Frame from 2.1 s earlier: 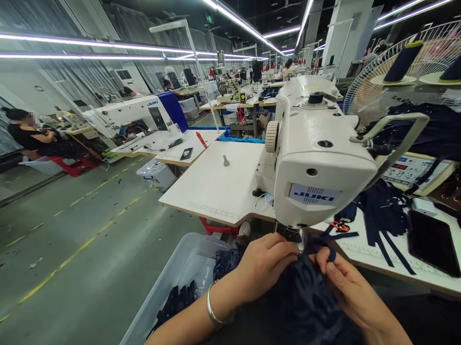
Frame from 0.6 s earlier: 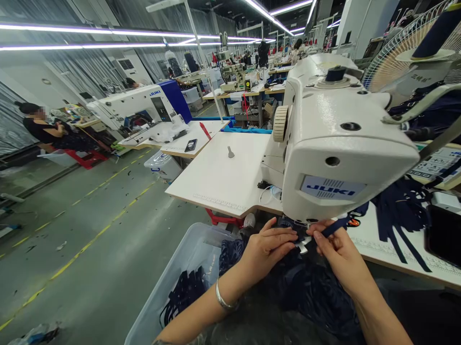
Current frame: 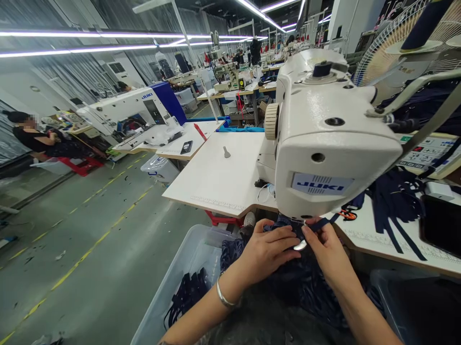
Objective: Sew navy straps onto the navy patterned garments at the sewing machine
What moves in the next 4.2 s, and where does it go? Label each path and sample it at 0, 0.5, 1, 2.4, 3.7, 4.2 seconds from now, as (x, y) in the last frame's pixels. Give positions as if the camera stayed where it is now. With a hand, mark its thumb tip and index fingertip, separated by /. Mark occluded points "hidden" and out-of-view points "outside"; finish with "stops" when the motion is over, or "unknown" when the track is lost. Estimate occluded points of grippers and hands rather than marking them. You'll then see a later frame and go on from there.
navy strap: (318, 225) (320, 223) (320, 224) (302, 225) hidden hidden
left hand: (301, 255)/(300, 243) (299, 254)/(304, 242) (298, 251)/(300, 240) (302, 255)/(301, 237) (307, 249)/(300, 228) (305, 251)/(295, 230)
right hand: (305, 225)/(306, 221) (307, 224)/(306, 221) (307, 224)/(305, 222) (306, 210)/(303, 202) (298, 206)/(294, 198) (298, 210)/(291, 202)

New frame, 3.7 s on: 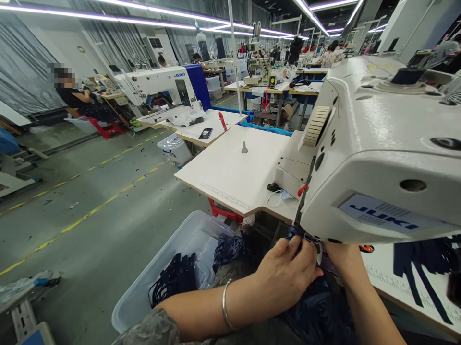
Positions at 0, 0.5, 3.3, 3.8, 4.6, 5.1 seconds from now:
navy patterned garment: (317, 302) (312, 304) outside (308, 314) (304, 298) (311, 309)
right hand: (314, 222)/(310, 211) (312, 226)/(306, 215) (398, 271)/(382, 287) (329, 314)/(325, 318) (309, 255)/(304, 257) (318, 260)/(311, 248)

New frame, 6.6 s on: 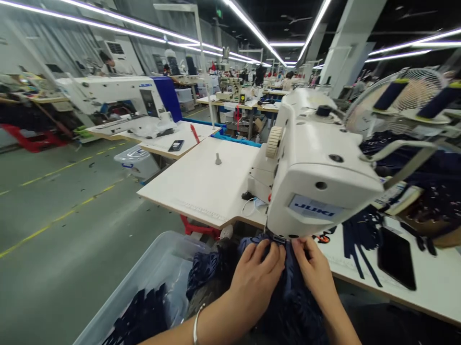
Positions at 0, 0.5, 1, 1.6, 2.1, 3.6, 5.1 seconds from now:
navy patterned garment: (292, 297) (312, 293) (290, 298) (291, 300) (291, 299) (285, 297) hidden
left hand: (280, 263)/(284, 247) (311, 316)/(287, 250) (252, 259)/(258, 244) (267, 266)/(284, 258) (264, 265)/(281, 255) (268, 262)/(278, 251) (241, 273)/(225, 285)
right hand: (294, 242)/(293, 244) (338, 271)/(343, 276) (330, 264)/(334, 270) (296, 253)/(292, 241) (291, 247)/(283, 238) (290, 246)/(285, 247) unknown

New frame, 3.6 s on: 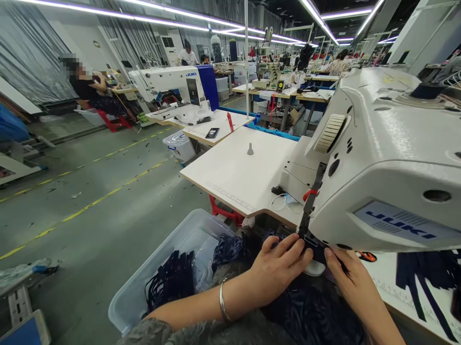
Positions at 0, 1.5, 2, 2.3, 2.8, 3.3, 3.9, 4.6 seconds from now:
navy patterned garment: (313, 302) hidden hidden hidden (317, 332) (315, 337) (321, 337) (311, 329)
navy strap: hidden hidden (207, 235) (217, 215) (310, 272) (314, 276) (318, 284) (308, 293)
left hand: (298, 261)/(310, 253) (268, 264)/(249, 270) (196, 228)/(193, 229) (212, 193)/(216, 201) (311, 275)/(303, 286) (311, 290)/(308, 286) (315, 289)/(309, 293) (297, 291)/(296, 294)

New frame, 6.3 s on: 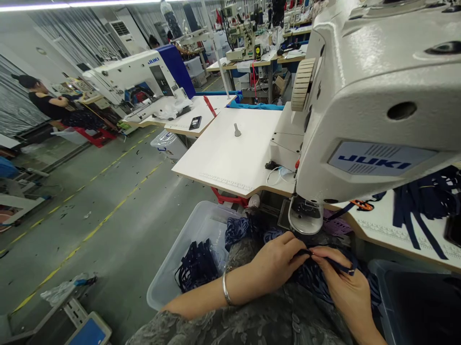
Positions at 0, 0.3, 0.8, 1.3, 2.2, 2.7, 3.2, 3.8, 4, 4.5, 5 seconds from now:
navy patterned garment: (317, 278) (314, 279) (314, 281) (313, 280) (323, 269) (322, 265) (320, 266) (322, 262) stops
navy strap: (339, 265) (348, 263) (352, 276) (355, 278) (322, 212) (314, 211) stops
left hand: (308, 257)/(307, 253) (309, 258)/(306, 257) (307, 261)/(308, 256) (309, 262)/(308, 258) (308, 247)/(318, 234) (311, 238)/(314, 224) (313, 233)/(314, 215) (313, 231)/(313, 213) (312, 231)/(313, 213) (313, 232)/(313, 213) (312, 232)/(310, 212)
right hand: (316, 256)/(313, 255) (317, 263)/(315, 263) (318, 267)/(313, 266) (322, 264)/(316, 264) (314, 213)/(317, 205) (320, 203)/(320, 206) (320, 198)/(313, 198) (317, 195)/(310, 192) (316, 196)/(309, 194) (315, 198)/(309, 198) (315, 198)/(310, 198)

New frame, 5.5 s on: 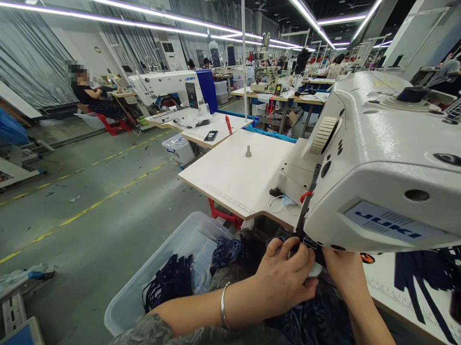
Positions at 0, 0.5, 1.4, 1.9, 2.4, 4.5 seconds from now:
navy patterned garment: (317, 314) (313, 314) (302, 317) (276, 289) (262, 275) (318, 323)
navy strap: (314, 249) (319, 250) (329, 270) hidden hidden hidden
left hand: (314, 275)/(313, 252) (314, 279)/(313, 266) (284, 255)/(293, 298) unknown
right hand: (320, 236)/(314, 230) (324, 244)/(326, 254) (317, 272)/(320, 282) unknown

